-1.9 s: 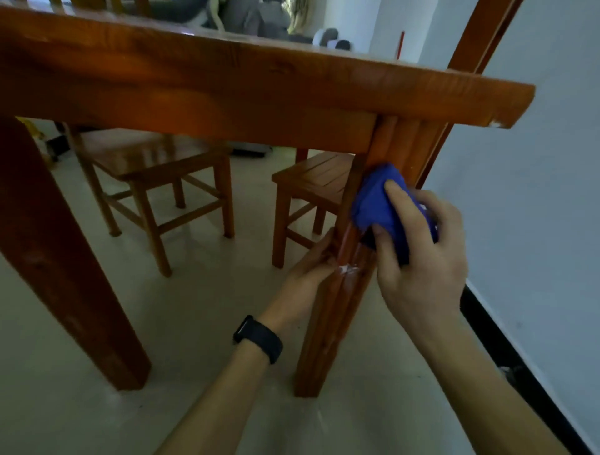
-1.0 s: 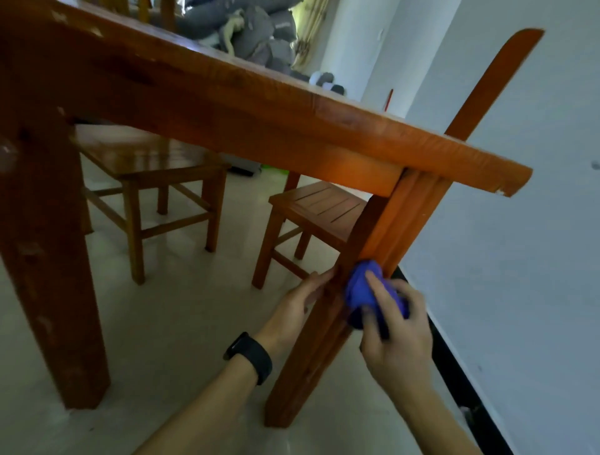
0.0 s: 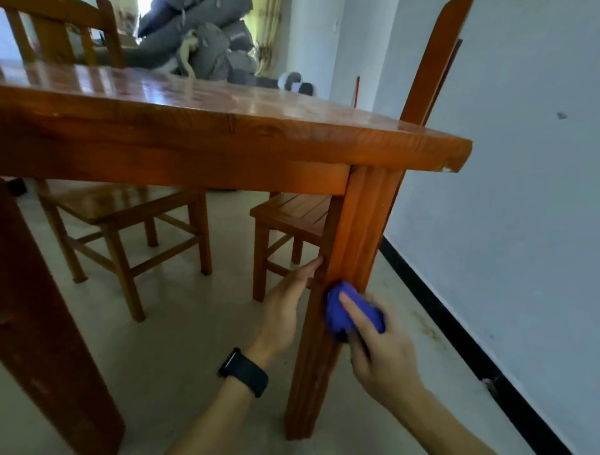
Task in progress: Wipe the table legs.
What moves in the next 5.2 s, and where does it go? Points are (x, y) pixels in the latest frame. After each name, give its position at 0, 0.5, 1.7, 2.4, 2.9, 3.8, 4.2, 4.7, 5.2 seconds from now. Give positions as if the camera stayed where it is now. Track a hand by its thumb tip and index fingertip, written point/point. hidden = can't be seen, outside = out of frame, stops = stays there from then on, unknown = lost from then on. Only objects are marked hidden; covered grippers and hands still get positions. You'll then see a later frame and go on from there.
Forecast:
blue cleaning cloth: (352, 311) (363, 300) (343, 357) (406, 290) (367, 329) (378, 243) (385, 290) (364, 330) (349, 350)
left hand: (303, 269)/(322, 254) (309, 260)/(326, 240) (321, 322)/(320, 299) (398, 281)/(420, 237) (427, 171)/(428, 111) (419, 176)/(415, 119) (414, 174)/(410, 120) stops
right hand: (346, 332)/(345, 291) (354, 317)/(360, 275) (339, 362)/(353, 338) (401, 275)/(414, 258) (372, 312)/(359, 304) (384, 223)/(375, 205) (390, 273)/(385, 255) (371, 315)/(362, 306) (353, 330)/(344, 333)

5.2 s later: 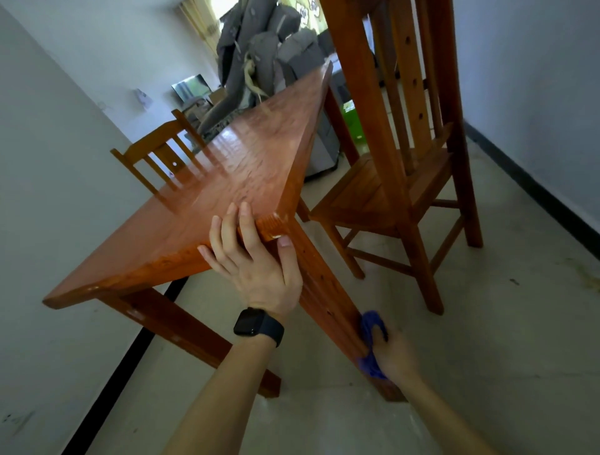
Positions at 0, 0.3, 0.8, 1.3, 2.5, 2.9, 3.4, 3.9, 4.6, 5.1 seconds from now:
blue cleaning cloth: (372, 342) (361, 332) (355, 338) (370, 352) (416, 411) (408, 414) (385, 387) (388, 395) (386, 396) (383, 390)
left hand: (282, 230)/(245, 203) (283, 231)/(245, 204) (295, 252)/(247, 234) (337, 334)/(331, 316) (337, 340)/(335, 327) (337, 341)/(333, 323) (337, 340)/(333, 321) (335, 341)/(334, 323) stops
right hand: (374, 324)/(370, 327) (362, 331)/(366, 308) (363, 329)/(365, 308) (375, 345)/(377, 329) (411, 390)/(406, 390) (410, 399)/(407, 394) (383, 386)/(386, 368) (387, 391)/(398, 381) (383, 385)/(400, 380) (381, 382)/(397, 376)

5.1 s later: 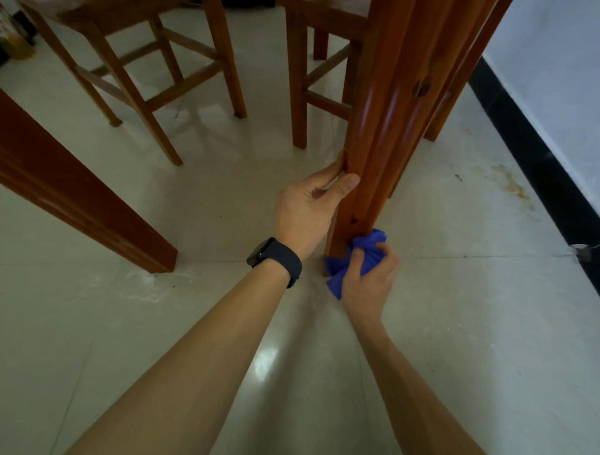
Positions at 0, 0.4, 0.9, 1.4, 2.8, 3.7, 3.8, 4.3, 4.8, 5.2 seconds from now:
blue cleaning cloth: (357, 261) (353, 286) (340, 292) (335, 298) (330, 298) (416, 153) (436, 119) (403, 147) (301, 274) (118, 263)
left hand: (355, 177)/(345, 160) (355, 178)/(346, 159) (354, 181)/(344, 161) (354, 179)/(344, 161) (352, 179)/(342, 159) (351, 185)/(346, 159) (331, 188)/(345, 160) (324, 180)/(345, 158) (271, 218)/(288, 211) (32, 274)/(49, 259)
right hand: (359, 251)/(378, 245) (357, 275)/(371, 270) (340, 285)/(346, 277) (343, 288)/(343, 272) (335, 287)/(331, 276) (403, 161)/(442, 121) (413, 133)/(450, 81) (378, 172)/(406, 120) (296, 269)/(290, 246) (117, 256)/(80, 223)

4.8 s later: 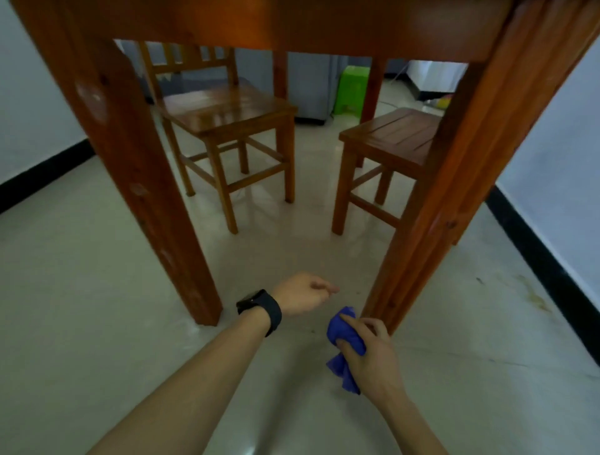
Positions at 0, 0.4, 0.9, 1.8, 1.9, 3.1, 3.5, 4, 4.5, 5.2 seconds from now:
blue cleaning cloth: (346, 342) (231, 307) (40, 54) (167, 272) (172, 271) (170, 269) (176, 291) (173, 294) (187, 299) (197, 291)
left hand: (330, 291)/(340, 288) (151, 306)/(158, 296) (41, 98)/(71, 91) (62, 172)/(108, 166) (76, 191)/(119, 185) (107, 233)/(143, 235) (114, 237)/(149, 240) (112, 239)/(147, 244) (119, 243)/(149, 245) (130, 254)/(159, 253)
right hand: (342, 338)/(340, 316) (227, 302)/(217, 275) (70, 93)/(34, 20) (184, 279)/(151, 254) (189, 286)/(160, 257) (191, 287)/(164, 260) (198, 294)/(166, 276) (186, 304)/(169, 275) (203, 321)/(183, 293) (213, 315)/(195, 282)

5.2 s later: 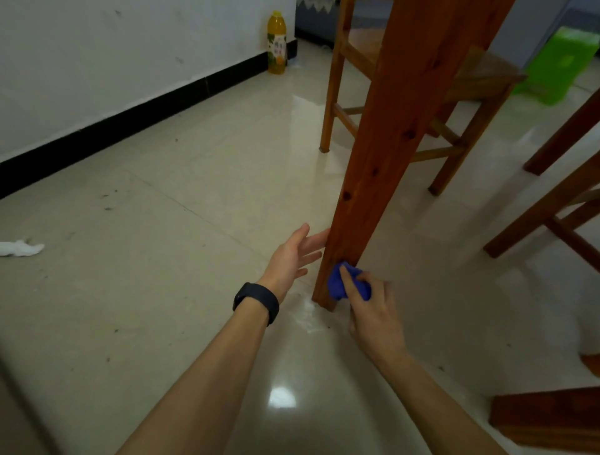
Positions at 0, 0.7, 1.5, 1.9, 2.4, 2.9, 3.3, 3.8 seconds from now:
blue cleaning cloth: (347, 282) (330, 324) (408, 237) (361, 307) (374, 269) (432, 148) (425, 148) (373, 180)
left hand: (306, 224)/(331, 231) (309, 224)/(338, 232) (321, 211)/(346, 222) (333, 180)/(355, 190) (327, 169)/(357, 180) (320, 152)/(359, 162) (307, 151)/(355, 169) (297, 154)/(344, 175)
right hand: (356, 316)/(350, 273) (336, 338)/(331, 304) (416, 231)/(434, 209) (369, 303)/(367, 287) (370, 267)/(371, 256) (387, 191)/(418, 125) (391, 202)/(410, 131) (375, 240)/(353, 185)

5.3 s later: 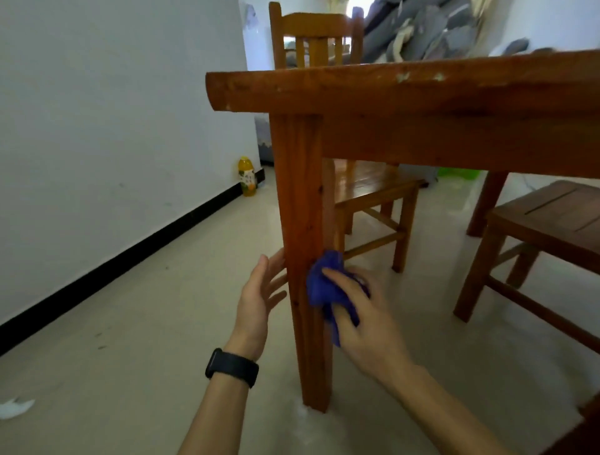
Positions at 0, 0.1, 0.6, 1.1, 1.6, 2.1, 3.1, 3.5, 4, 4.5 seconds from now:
blue cleaning cloth: (334, 290) (329, 235) (349, 296) (345, 363) (339, 401) (339, 395) (240, 339) (239, 190) (250, 258) (270, 341)
left hand: (267, 252)/(290, 247) (268, 248)/(289, 241) (275, 250)/(288, 239) (273, 282)/(298, 281) (278, 310)/(297, 310) (280, 313)/(291, 310) (241, 318)/(238, 309) (235, 175)/(238, 157) (255, 236)/(260, 238) (269, 330)/(278, 322)
right hand: (328, 306)/(322, 273) (328, 243)/(340, 202) (349, 296)/(347, 278) (346, 358)/(340, 349) (338, 398)/(334, 377) (342, 394)/(343, 381) (272, 345)/(270, 323) (287, 203)/(316, 159) (283, 210)/(299, 173) (285, 263)/(323, 224)

